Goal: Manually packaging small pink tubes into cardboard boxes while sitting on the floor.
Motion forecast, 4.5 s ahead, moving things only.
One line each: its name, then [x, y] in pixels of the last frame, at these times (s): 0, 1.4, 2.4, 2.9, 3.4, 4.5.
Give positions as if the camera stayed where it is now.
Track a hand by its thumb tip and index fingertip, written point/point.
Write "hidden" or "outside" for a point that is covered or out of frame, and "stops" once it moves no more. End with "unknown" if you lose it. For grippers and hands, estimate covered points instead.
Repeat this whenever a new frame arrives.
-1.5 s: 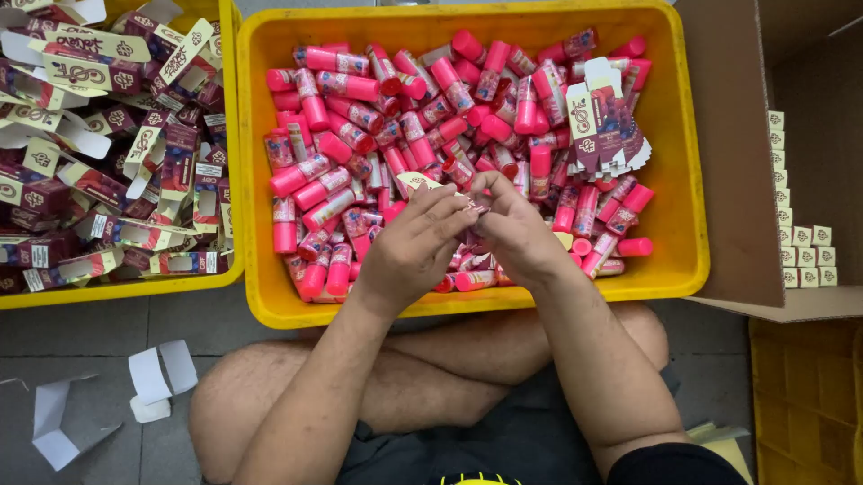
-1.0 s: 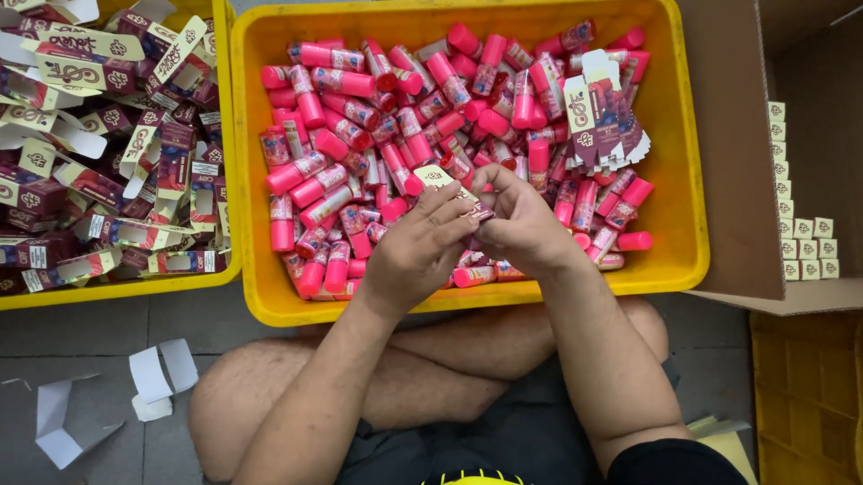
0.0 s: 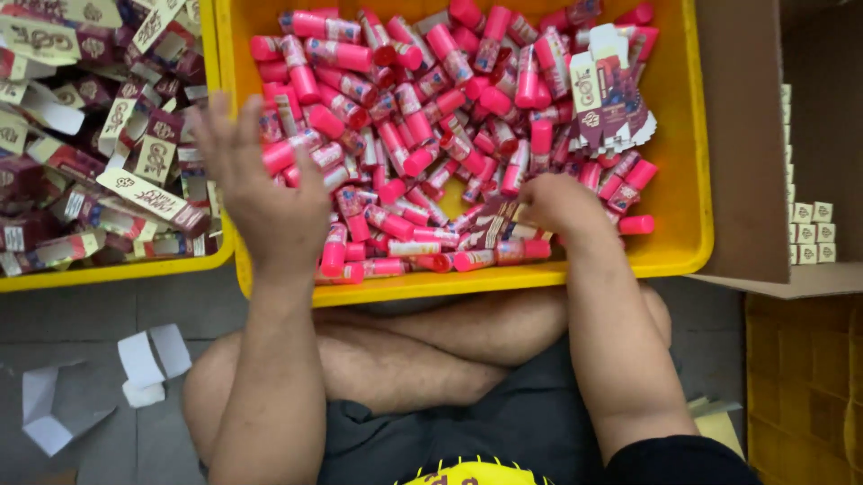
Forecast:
maroon and cream carton: [502, 218] [460, 198] [458, 194] [469, 197] [159, 118] hidden
maroon and cream carton: hidden hidden hidden hidden [500, 217] [470, 214]
left hand: [296, 147]/[256, 96] [466, 228]/[453, 165] [462, 204]/[457, 169] [471, 222]/[487, 207] [194, 152]/[177, 108] [494, 273]/[481, 174]
right hand: [536, 219]/[528, 212] [473, 204]/[467, 187] [460, 196]/[479, 163] [494, 245]/[488, 175] [521, 230]/[510, 202] [474, 196]/[477, 175]

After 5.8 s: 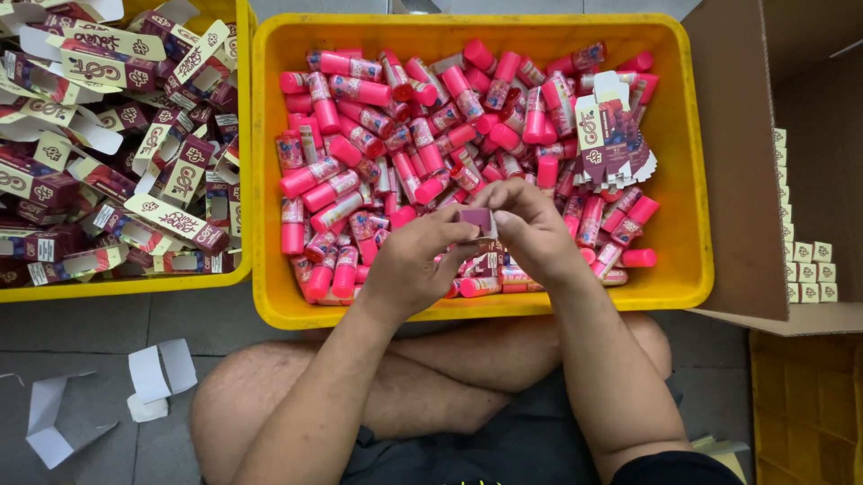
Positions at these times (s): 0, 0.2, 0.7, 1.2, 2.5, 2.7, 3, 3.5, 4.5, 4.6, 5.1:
maroon and cream carton: [475, 225] [477, 227] [465, 216] [465, 222] [459, 211] [468, 217] [468, 217] [293, 148] [113, 245] stops
maroon and cream carton: hidden hidden hidden hidden hidden hidden hidden hidden [456, 239] [439, 230] [458, 217]
left hand: [482, 247]/[483, 233] [481, 244]/[484, 232] [466, 230]/[473, 225] [463, 227]/[472, 210] [463, 236]/[472, 219] [487, 257]/[475, 217] [483, 251]/[471, 222] [327, 174]/[303, 148] [474, 283]/[461, 200] [467, 272]/[457, 210] [473, 248]/[453, 195]
right hand: [499, 218]/[495, 207] [504, 227]/[501, 212] [477, 225]/[486, 223] [468, 222]/[488, 215] [473, 237]/[483, 199] [486, 235]/[492, 198] [498, 240]/[491, 192] [504, 225]/[504, 181] [462, 228]/[458, 178] [460, 233]/[460, 185] [464, 232]/[468, 186]

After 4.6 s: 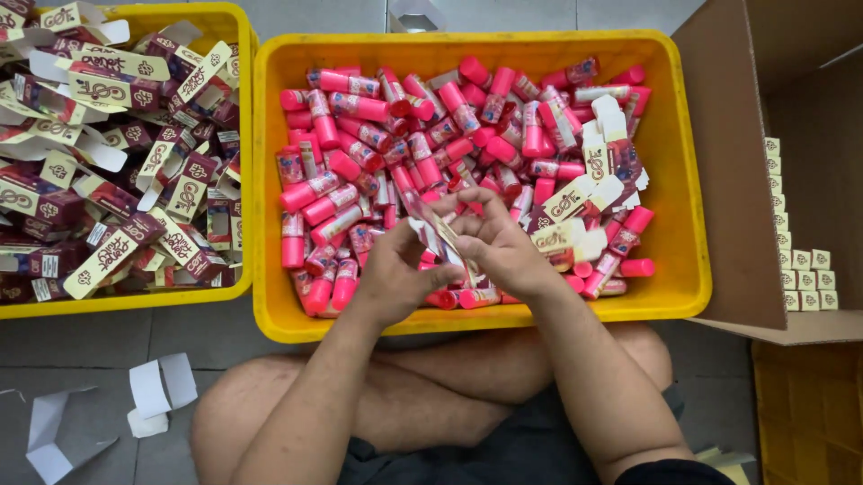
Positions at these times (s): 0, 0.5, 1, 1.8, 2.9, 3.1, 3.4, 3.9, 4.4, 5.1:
maroon and cream carton: [438, 236] [458, 223] [476, 236] [476, 229] [466, 228] [459, 215] [459, 213] [470, 227] [471, 232] [477, 232]
left hand: [465, 278]/[455, 216] [472, 254]/[452, 202] [472, 258]/[472, 220] [470, 251]/[476, 239] [464, 242]/[478, 232] [464, 244]/[479, 229] [471, 249]/[469, 221] [474, 251]/[474, 210] [473, 256]/[474, 224] [497, 275]/[479, 224]
right hand: [459, 239]/[459, 192] [463, 238]/[466, 193] [477, 246]/[481, 239] [484, 231]/[494, 212] [490, 254]/[479, 205] [469, 246]/[475, 208] [472, 241]/[483, 202] [488, 230]/[485, 193] [492, 243]/[484, 202] [497, 239]/[496, 198]

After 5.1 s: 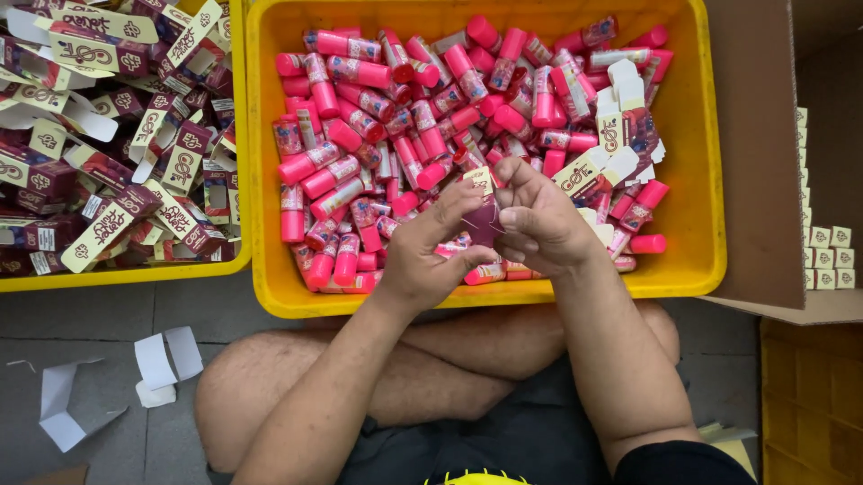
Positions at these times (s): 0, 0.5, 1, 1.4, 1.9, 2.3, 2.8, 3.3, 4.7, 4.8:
maroon and cream carton: [480, 209] [183, 139] [185, 207] stops
maroon and cream carton: hidden [555, 226] [524, 225] [542, 209] [438, 200] [462, 183] [459, 189] [461, 199] stops
left hand: [501, 257]/[482, 202] [234, 155]/[223, 129] [299, 155]/[275, 118] [352, 180]/[338, 150] [460, 238]/[435, 209] [444, 202]/[452, 208] [436, 214]/[438, 180] [458, 220]/[459, 198] [464, 218]/[461, 195] [467, 221]/[468, 200]
right hand: [501, 218]/[501, 174] [593, 181]/[605, 135] [546, 237]/[535, 209] [569, 210]/[561, 205] [449, 202]/[448, 184] [456, 205]/[459, 158] [444, 208]/[448, 188] [480, 212]/[479, 189] [479, 197]/[458, 198] [474, 194]/[462, 194]

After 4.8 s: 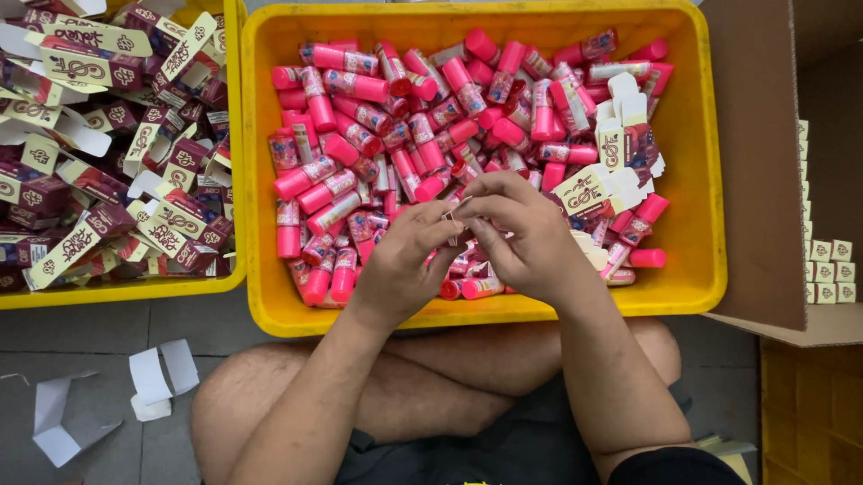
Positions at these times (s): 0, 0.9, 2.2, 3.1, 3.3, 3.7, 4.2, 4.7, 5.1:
maroon and cream carton: [457, 222] [472, 231] [438, 189] [452, 209] [460, 213] [158, 139] [110, 201] [115, 207] [115, 207]
maroon and cream carton: hidden hidden hidden hidden hidden [505, 241] [516, 241] [443, 212] [464, 233]
left hand: [466, 241]/[468, 221] [477, 255]/[476, 235] [448, 220]/[438, 185] [472, 270]/[467, 211] [480, 274]/[475, 213] [226, 172]/[188, 124] [191, 189]/[146, 160] [458, 240]/[425, 178] [472, 277]/[452, 198]
right hand: [473, 217]/[461, 216] [486, 225]/[465, 217] [467, 210]/[476, 190] [482, 260]/[484, 196] [492, 261]/[489, 197] [521, 256]/[507, 226] [535, 228]/[527, 217] [461, 228]/[483, 226] [455, 252]/[453, 194]

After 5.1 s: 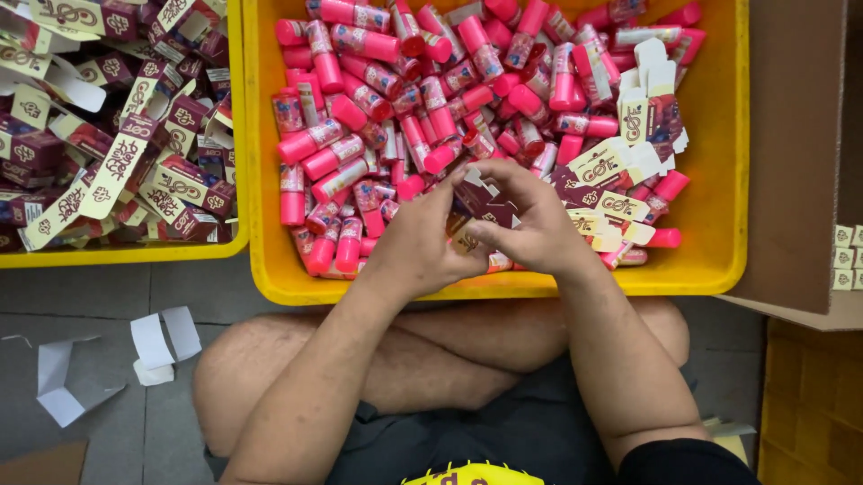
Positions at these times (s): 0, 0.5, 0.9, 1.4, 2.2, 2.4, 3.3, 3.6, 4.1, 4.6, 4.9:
maroon and cream carton: [481, 209] [485, 205] [488, 217] [495, 213] [494, 210] [494, 211] [466, 187] [473, 196] [472, 188] [483, 193] [468, 166]
left hand: [488, 255]/[469, 171] [463, 229]/[475, 160] [467, 246]/[485, 174] [479, 251]/[488, 198] [493, 237]/[488, 185] [491, 230]/[493, 188] [475, 205]/[475, 193] [478, 196]/[481, 175] [474, 205]/[488, 194] [480, 213]/[491, 205] [473, 198]/[469, 184]
right hand: [470, 228]/[471, 166] [513, 192]/[502, 191] [508, 206]/[503, 201] [518, 205]/[508, 198] [515, 212]/[492, 202] [512, 208]/[491, 207] [476, 201]/[475, 202] [477, 199]/[496, 173] [493, 229]/[495, 168] [507, 235]/[503, 168] [489, 214]/[499, 159]

